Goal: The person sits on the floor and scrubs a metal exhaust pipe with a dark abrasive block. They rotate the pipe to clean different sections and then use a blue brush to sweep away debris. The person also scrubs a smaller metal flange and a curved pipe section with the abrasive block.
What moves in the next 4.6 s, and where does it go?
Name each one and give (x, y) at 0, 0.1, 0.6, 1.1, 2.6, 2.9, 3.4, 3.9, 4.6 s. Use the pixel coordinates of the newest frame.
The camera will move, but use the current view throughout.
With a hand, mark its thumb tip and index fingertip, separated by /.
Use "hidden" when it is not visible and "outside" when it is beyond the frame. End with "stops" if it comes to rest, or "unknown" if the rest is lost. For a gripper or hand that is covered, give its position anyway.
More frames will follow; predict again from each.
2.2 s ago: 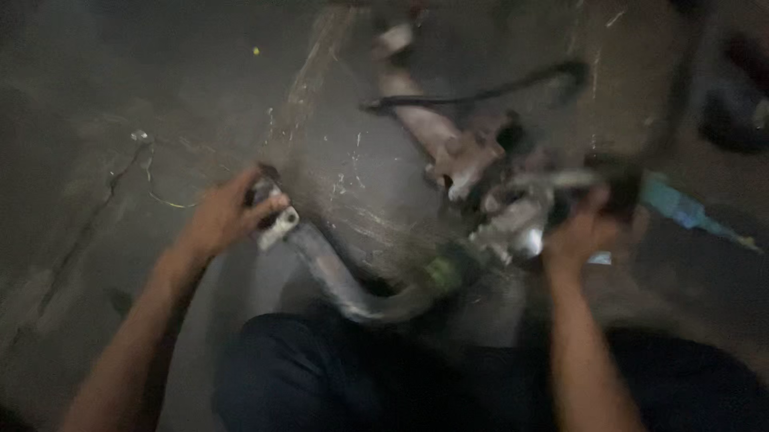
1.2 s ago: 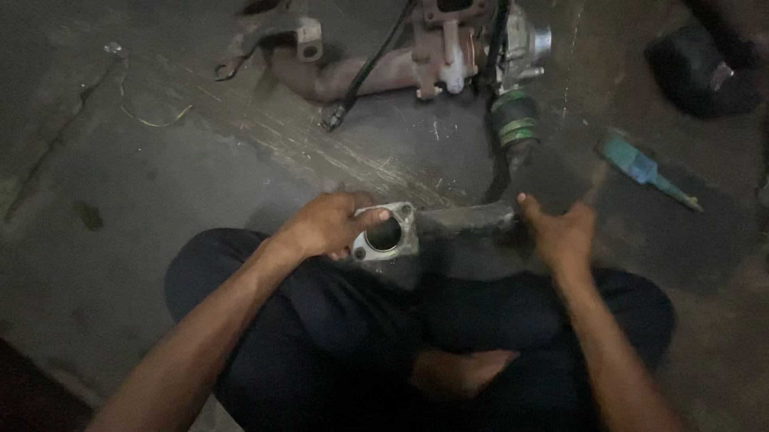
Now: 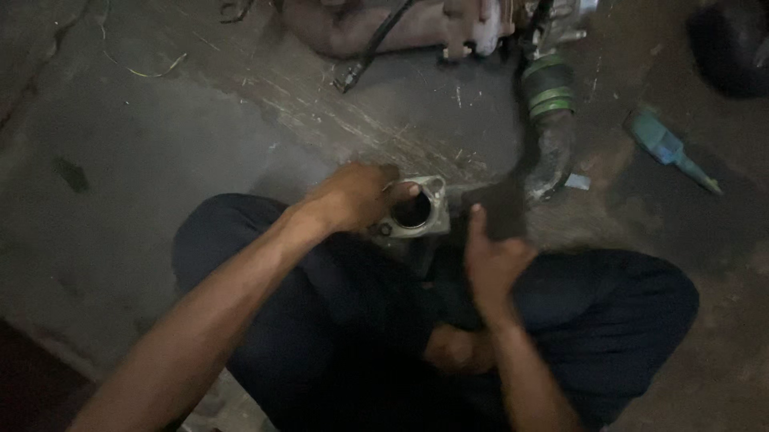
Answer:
curved metal pipe with green coupling and turbo assembly: (549, 88) (549, 86) (545, 91) (547, 84) (546, 89) (542, 92) (534, 92) (541, 86) (554, 74)
dark flat abrasive block: (495, 211) (532, 203) (482, 222) (509, 207) (500, 177) (508, 169) (536, 152) (493, 159) (615, 119)
left hand: (416, 187)/(396, 192) (414, 188)/(394, 191) (414, 185)/(393, 197) (412, 184)/(396, 197) (423, 188)/(399, 198) (424, 188)/(401, 198) (422, 189)/(401, 197) (423, 186)/(405, 202) (394, 189)/(391, 177)
right hand: (476, 208)/(486, 230) (506, 203)/(504, 222) (465, 211)/(476, 213) (487, 209)/(484, 213) (480, 194)/(479, 207) (481, 186)/(479, 200) (509, 177)/(509, 200) (478, 178)/(489, 200) (578, 140)/(584, 162)

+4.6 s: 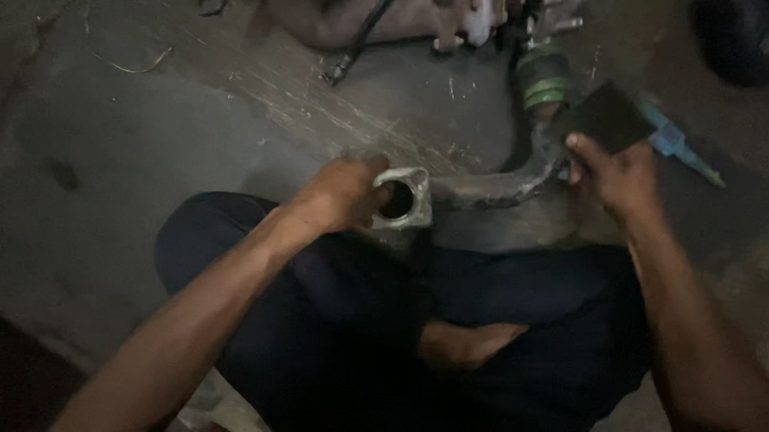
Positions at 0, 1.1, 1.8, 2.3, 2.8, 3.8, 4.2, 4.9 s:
curved metal pipe with green coupling and turbo assembly: (544, 78) (554, 75) (515, 62) (512, 65) (504, 67) (509, 61) stops
dark flat abrasive block: (604, 121) (595, 133) (513, 160) (472, 143) (481, 141) (474, 148) (469, 145) (482, 152)
left hand: (386, 193)/(384, 181) (368, 179)/(370, 152) (304, 113)/(298, 77) (273, 16)/outside (268, 8)/outside outside outside outside
right hand: (568, 142)/(574, 163) (576, 135)/(574, 150) (539, 173)/(531, 140) (486, 146)/(492, 137) (494, 142)/(499, 130) (492, 155)/(495, 150) (485, 156)/(494, 132) (510, 150)/(502, 135)

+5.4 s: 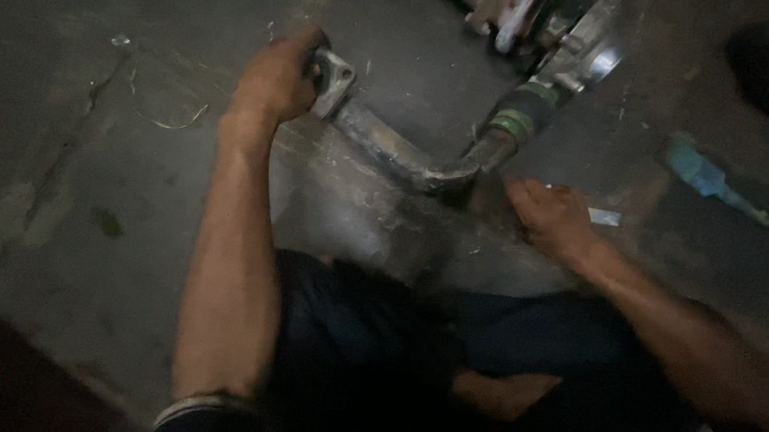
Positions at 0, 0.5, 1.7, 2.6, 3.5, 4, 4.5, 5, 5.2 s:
dark flat abrasive block: (494, 203) (495, 195) (499, 191) (529, 174) (510, 201) (497, 192) (498, 188) (509, 182) (513, 186)
left hand: (307, 79)/(322, 48) (311, 71)/(321, 45) (311, 80)/(324, 48) (310, 87)/(326, 52) (315, 84)/(327, 52) (316, 85)/(328, 53) stops
right hand: (523, 197)/(509, 186) (529, 194)/(513, 176) (543, 199)/(525, 171) (558, 183)/(543, 163) (537, 206)/(520, 182) (528, 205)/(517, 183) (537, 191)/(524, 176) (549, 186)/(520, 153) (548, 182)/(521, 159)

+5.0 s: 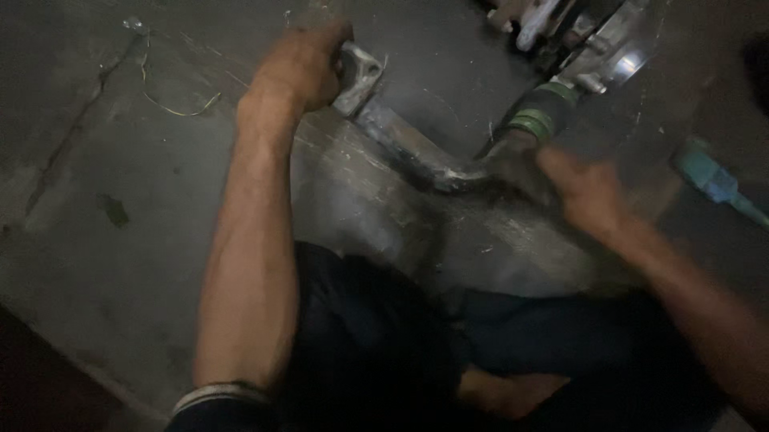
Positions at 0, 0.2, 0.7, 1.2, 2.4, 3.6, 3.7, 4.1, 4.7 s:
curved metal pipe with green coupling and turbo assembly: (542, 113) (543, 113) (544, 108) (543, 112) (541, 114) (549, 116) (557, 106) stops
dark flat abrasive block: (524, 175) (527, 180) (577, 124) (566, 127) (566, 127) (573, 167) (586, 166) (577, 189) (594, 170)
left hand: (336, 70)/(349, 37) (337, 70)/(351, 39) (337, 72)/(349, 44) (344, 68)/(352, 39) (340, 80)/(353, 53) (364, 160)/(379, 130) (373, 174)/(389, 149) (388, 188)/(391, 162) (390, 186)/(397, 165)
right hand: (565, 181)/(537, 147) (563, 177)/(537, 153) (545, 147)/(553, 173) (537, 154)/(551, 189) (535, 153)/(549, 194) (543, 187)/(561, 227) (553, 187)/(558, 230) (551, 207)/(554, 243) (558, 195)/(568, 237)

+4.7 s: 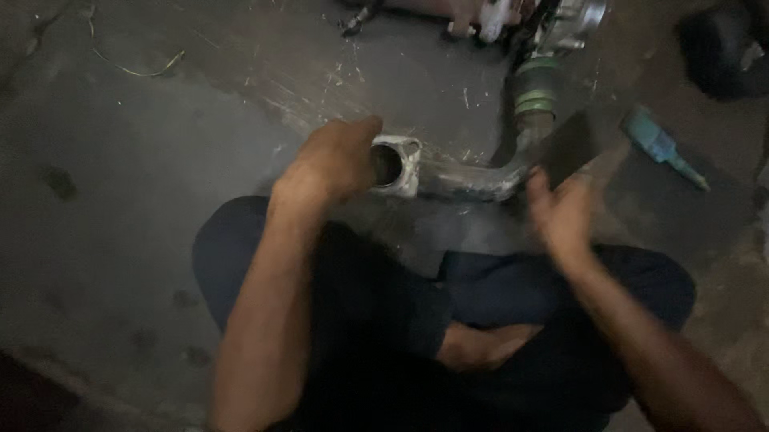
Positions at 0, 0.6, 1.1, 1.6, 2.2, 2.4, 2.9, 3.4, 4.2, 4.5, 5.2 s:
curved metal pipe with green coupling and turbo assembly: (536, 88) (533, 100) (527, 100) (530, 96) (533, 97) (539, 93) (541, 99) (539, 101) (547, 97) stops
dark flat abrasive block: (565, 150) (541, 178) (592, 163) (572, 148) (564, 145) (563, 151) (559, 161) (560, 175) (518, 187) (535, 182) (517, 190)
left hand: (366, 172)/(372, 147) (370, 163)/(375, 141) (362, 164)/(372, 135) (360, 163)/(365, 133) (358, 164)/(364, 136) (356, 165)/(366, 127) (355, 164)/(363, 130) (355, 168)/(364, 127) (357, 164)/(363, 132) (354, 164)/(367, 136) (345, 161)/(365, 127)
right hand: (530, 175)/(539, 216) (516, 199)/(536, 228) (576, 185)/(609, 218) (573, 180)/(581, 159) (561, 168)/(592, 153) (555, 174)/(574, 167) (552, 181)/(579, 182) (560, 184)/(573, 171) (524, 195)/(533, 207) (536, 191)/(539, 206) (524, 199)/(528, 201)

